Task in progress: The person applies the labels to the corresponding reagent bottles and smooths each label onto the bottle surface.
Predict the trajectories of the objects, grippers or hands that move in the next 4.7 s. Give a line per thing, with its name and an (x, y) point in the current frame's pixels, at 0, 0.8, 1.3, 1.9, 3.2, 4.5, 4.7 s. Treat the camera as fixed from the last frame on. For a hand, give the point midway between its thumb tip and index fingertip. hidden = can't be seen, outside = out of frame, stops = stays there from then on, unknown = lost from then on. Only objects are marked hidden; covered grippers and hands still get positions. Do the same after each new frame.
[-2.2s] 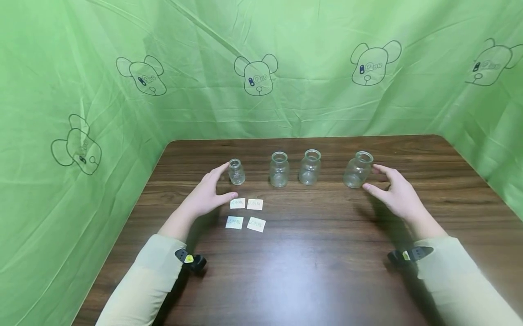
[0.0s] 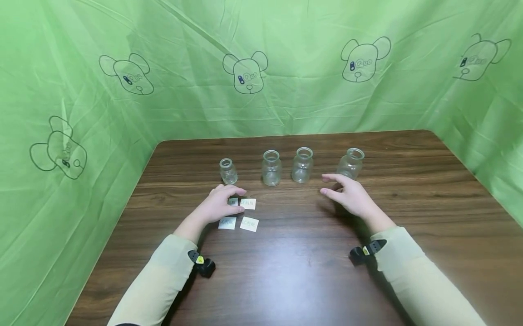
white paper label with handwriting: (248, 204) (248, 204) (249, 204) (251, 195) (286, 191) hidden hidden
left hand: (243, 202) (246, 205) (246, 205) (247, 196) (283, 192) (292, 194) (292, 194)
right hand: (322, 183) (324, 184) (323, 186) (318, 187) (293, 192) stops

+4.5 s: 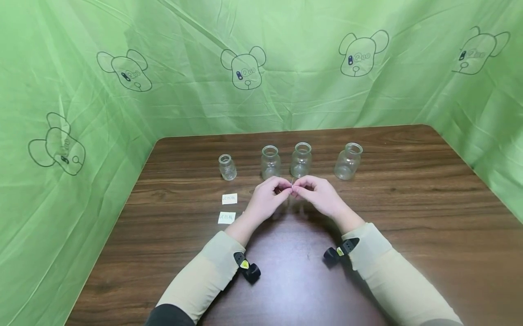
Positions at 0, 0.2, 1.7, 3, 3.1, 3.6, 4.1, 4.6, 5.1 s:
white paper label with handwriting: hidden hidden (295, 192) (290, 186) (291, 187) (286, 186) (280, 181) stops
label backing paper: hidden hidden hidden (306, 187) (311, 185) (318, 187) (331, 194) (340, 195) (345, 198)
left hand: (290, 189) (291, 189) (291, 192) (281, 189) (280, 189) (276, 187) (269, 183) stops
right hand: (293, 189) (292, 189) (297, 194) (317, 190) (319, 190) (328, 192) (341, 196) (350, 198) (358, 201)

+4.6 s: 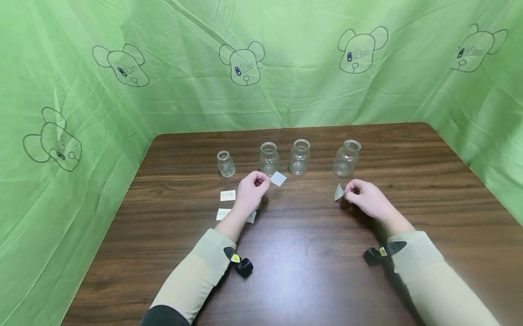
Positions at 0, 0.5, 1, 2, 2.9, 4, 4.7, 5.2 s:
white paper label with handwriting: (278, 178) (277, 179) (281, 177) (295, 174) (310, 177) (314, 173) (321, 171) (331, 168)
left hand: (268, 181) (266, 181) (270, 179) (285, 176) (302, 178) (316, 181) (311, 168) (322, 167)
right hand: (348, 195) (356, 199) (359, 198) (329, 176) (314, 175) (319, 173) (329, 170) (341, 167)

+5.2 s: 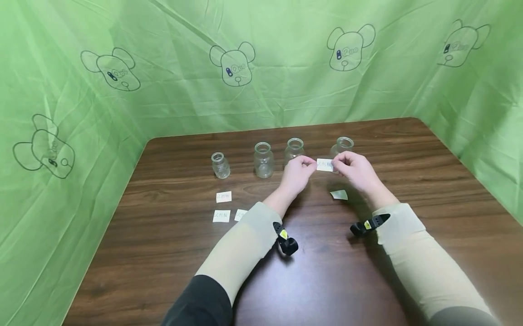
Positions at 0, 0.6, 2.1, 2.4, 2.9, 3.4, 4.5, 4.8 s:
white paper label with handwriting: (324, 165) (333, 169) (342, 167) (341, 166) stops
left hand: (315, 164) (325, 170) (338, 170) (338, 170) (333, 163) (335, 153) stops
right hand: (334, 164) (341, 167) (351, 167) (350, 166) (351, 161) (345, 156) (349, 155) (347, 159)

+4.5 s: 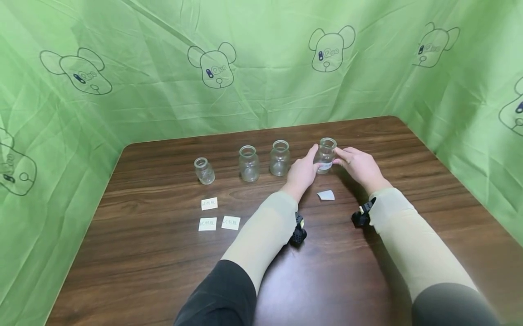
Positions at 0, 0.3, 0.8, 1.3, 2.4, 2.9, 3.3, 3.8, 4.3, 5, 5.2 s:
left hand: (320, 153) (318, 156) (319, 155) (318, 155) (318, 153) (316, 158) (313, 159) (304, 167) (293, 170) (268, 174) (262, 176)
right hand: (335, 155) (333, 160) (333, 159) (331, 159) (337, 156) (336, 159) (333, 160) (332, 161) (321, 164) (310, 169) (308, 169)

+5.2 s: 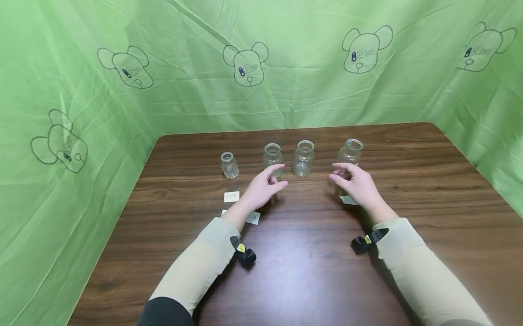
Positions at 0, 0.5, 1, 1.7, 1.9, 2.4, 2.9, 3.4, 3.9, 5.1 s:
white paper label with handwriting: (253, 218) (253, 218) (253, 218) (253, 218) (253, 218) (251, 217) (251, 207) (253, 196) (267, 189) (294, 184)
left hand: (284, 174) (262, 179) (250, 197) (248, 217) (247, 218) (247, 218) (248, 209) (250, 197) (263, 190) (291, 185)
right hand: (332, 171) (327, 173) (326, 174) (326, 176) (326, 175) (328, 176) (327, 177) (325, 176) (321, 176) (300, 186)

